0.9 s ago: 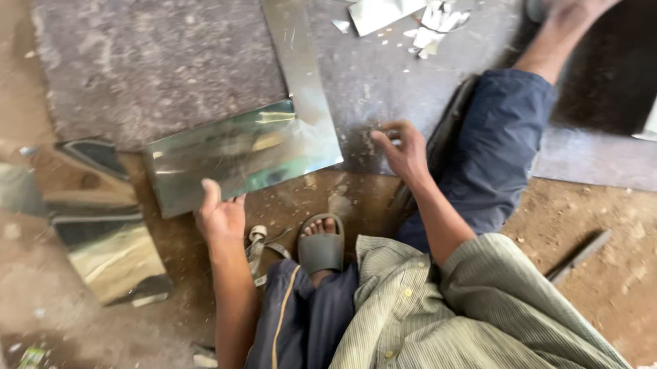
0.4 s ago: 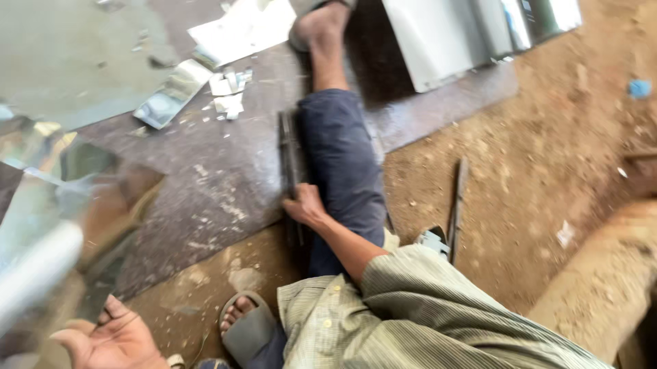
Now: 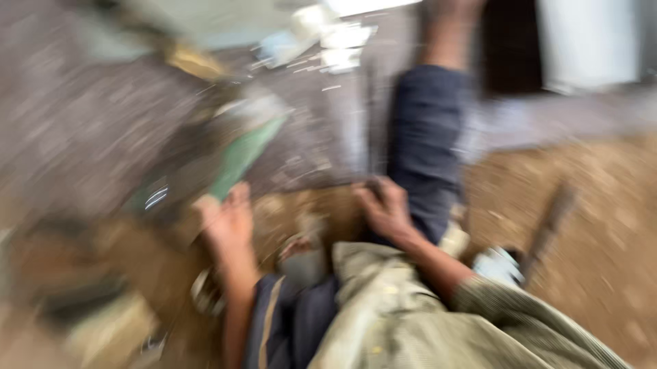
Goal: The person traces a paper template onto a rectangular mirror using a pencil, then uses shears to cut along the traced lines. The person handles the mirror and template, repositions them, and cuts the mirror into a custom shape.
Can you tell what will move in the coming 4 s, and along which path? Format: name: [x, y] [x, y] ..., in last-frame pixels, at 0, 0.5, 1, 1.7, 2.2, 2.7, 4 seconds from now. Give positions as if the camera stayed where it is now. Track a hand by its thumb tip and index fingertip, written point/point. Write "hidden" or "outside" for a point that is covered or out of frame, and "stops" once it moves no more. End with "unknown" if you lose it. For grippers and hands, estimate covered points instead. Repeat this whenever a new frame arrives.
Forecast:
long metal shears: [372, 138] [296, 207] [281, 205] [278, 204] [263, 196] [254, 182] [234, 174]
left hand: [198, 197]/[216, 186] [204, 197]/[218, 186] [210, 193]/[226, 189] [211, 195]/[226, 191] [212, 195]/[223, 191] [213, 191]/[225, 189] [219, 193]/[228, 192]
right hand: [359, 187]/[359, 192] [342, 238]/[349, 244] [319, 233]/[332, 243] [318, 235]/[335, 243] [303, 225]/[315, 235] [295, 210]/[307, 223] [273, 196]/[294, 202]

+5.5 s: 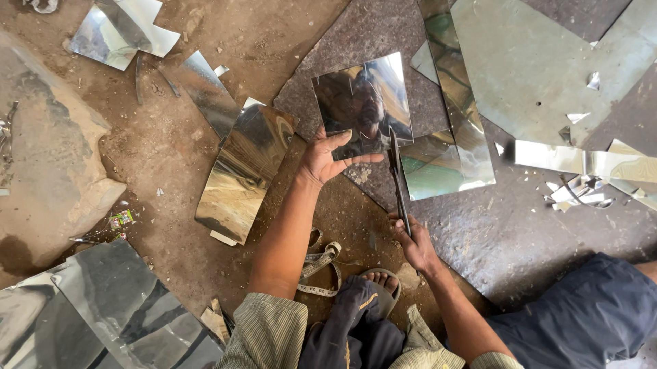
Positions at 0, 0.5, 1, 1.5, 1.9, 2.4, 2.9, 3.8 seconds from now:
long metal shears: [398, 182] [397, 180] [394, 180] [386, 185] [387, 183] [390, 186] [389, 190] [409, 190]
small square mirror piece: [362, 105] [362, 105] [360, 108] [352, 131] [354, 129] [359, 145] [360, 163] [381, 189]
left hand: [350, 134]/[357, 113] [350, 133]/[356, 116] [353, 129]/[349, 111] [345, 149]/[338, 128] [350, 148]/[344, 134] [353, 166]/[348, 155] [354, 183]/[349, 166] [380, 198]/[374, 166]
right hand: [397, 222]/[392, 216] [399, 219]/[395, 230] [394, 215]/[398, 228] [391, 225]/[392, 229] [390, 220]/[393, 228] [391, 221]/[397, 235] [391, 226]/[396, 236] [406, 230]/[404, 224]

